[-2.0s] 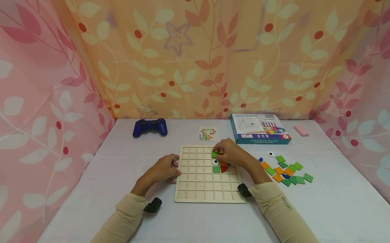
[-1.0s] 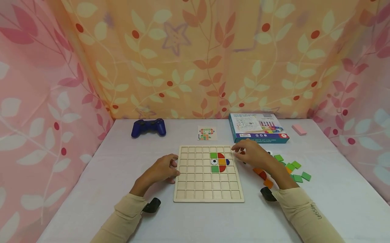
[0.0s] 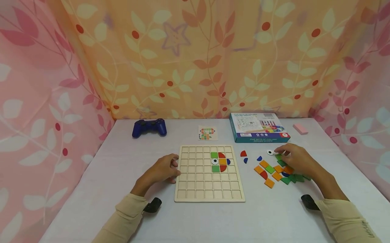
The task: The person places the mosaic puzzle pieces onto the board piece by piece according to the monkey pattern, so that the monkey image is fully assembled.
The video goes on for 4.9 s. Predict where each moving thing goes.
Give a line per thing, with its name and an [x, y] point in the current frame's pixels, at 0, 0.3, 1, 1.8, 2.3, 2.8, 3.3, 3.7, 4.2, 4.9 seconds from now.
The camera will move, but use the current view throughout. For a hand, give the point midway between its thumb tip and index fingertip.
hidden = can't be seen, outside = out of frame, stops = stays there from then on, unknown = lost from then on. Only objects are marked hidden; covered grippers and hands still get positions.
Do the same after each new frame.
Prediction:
light green square tile: [279, 157] [280, 157] [279, 157] [245, 152] [224, 152] [213, 153] [207, 154] stops
right hand: [278, 158] [282, 159] [279, 160] [244, 155] [222, 154] [212, 155] [206, 155] [206, 156] [213, 154] [246, 156]

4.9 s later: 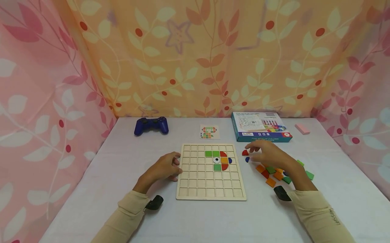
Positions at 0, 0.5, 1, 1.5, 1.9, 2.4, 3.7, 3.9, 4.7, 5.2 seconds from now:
light green square tile: [300, 163] [300, 163] [300, 163] [300, 163] [300, 163] [297, 161] [241, 153] [233, 152] [207, 154] [201, 153]
right hand: [247, 156] [270, 158] [289, 161] [296, 163] [300, 163] [298, 163] [240, 154] [231, 154] [205, 155] [199, 154]

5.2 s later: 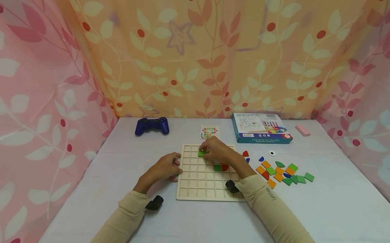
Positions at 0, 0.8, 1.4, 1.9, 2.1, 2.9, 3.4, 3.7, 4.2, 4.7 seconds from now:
red quarter-circle tile: [246, 154] [246, 154] [246, 154] [246, 154] [245, 154] [239, 152] [227, 153] [218, 153] [204, 153] [195, 154]
right hand: [200, 155] [210, 153] [240, 152] [245, 153] [245, 154] [239, 153] [226, 154] [216, 155] [203, 155] [195, 155]

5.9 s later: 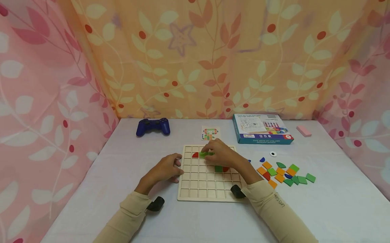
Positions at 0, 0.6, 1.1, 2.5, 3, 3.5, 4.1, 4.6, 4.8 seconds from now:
orange square tile: [267, 165] hidden hidden [267, 161] [267, 159] [253, 157] [225, 156] [206, 158] [201, 159]
right hand: [202, 157] [230, 158] [252, 159] [267, 163] [267, 162] [252, 159] [224, 158] [205, 161] [200, 161]

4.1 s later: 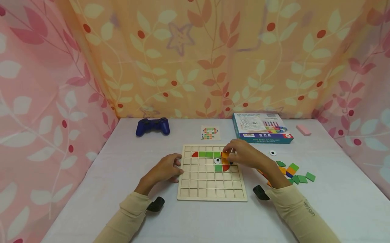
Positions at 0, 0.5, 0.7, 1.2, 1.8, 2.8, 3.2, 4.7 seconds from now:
orange square tile: [225, 155] [206, 158] [201, 159] [195, 160] stops
right hand: [224, 157] [204, 160] [200, 161] [194, 162] [194, 162] [230, 159] [241, 161] [246, 161]

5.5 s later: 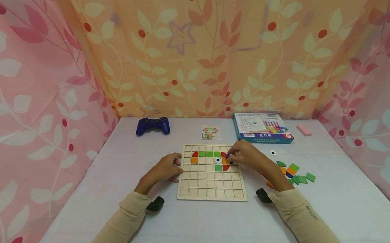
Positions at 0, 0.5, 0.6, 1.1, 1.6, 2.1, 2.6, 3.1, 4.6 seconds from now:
blue semicircle tile: [228, 156] [208, 156] [205, 156] [193, 159] [188, 159] stops
right hand: [227, 159] [207, 160] [204, 160] [192, 162] [187, 162] [185, 163] [188, 162] [207, 158] [267, 153]

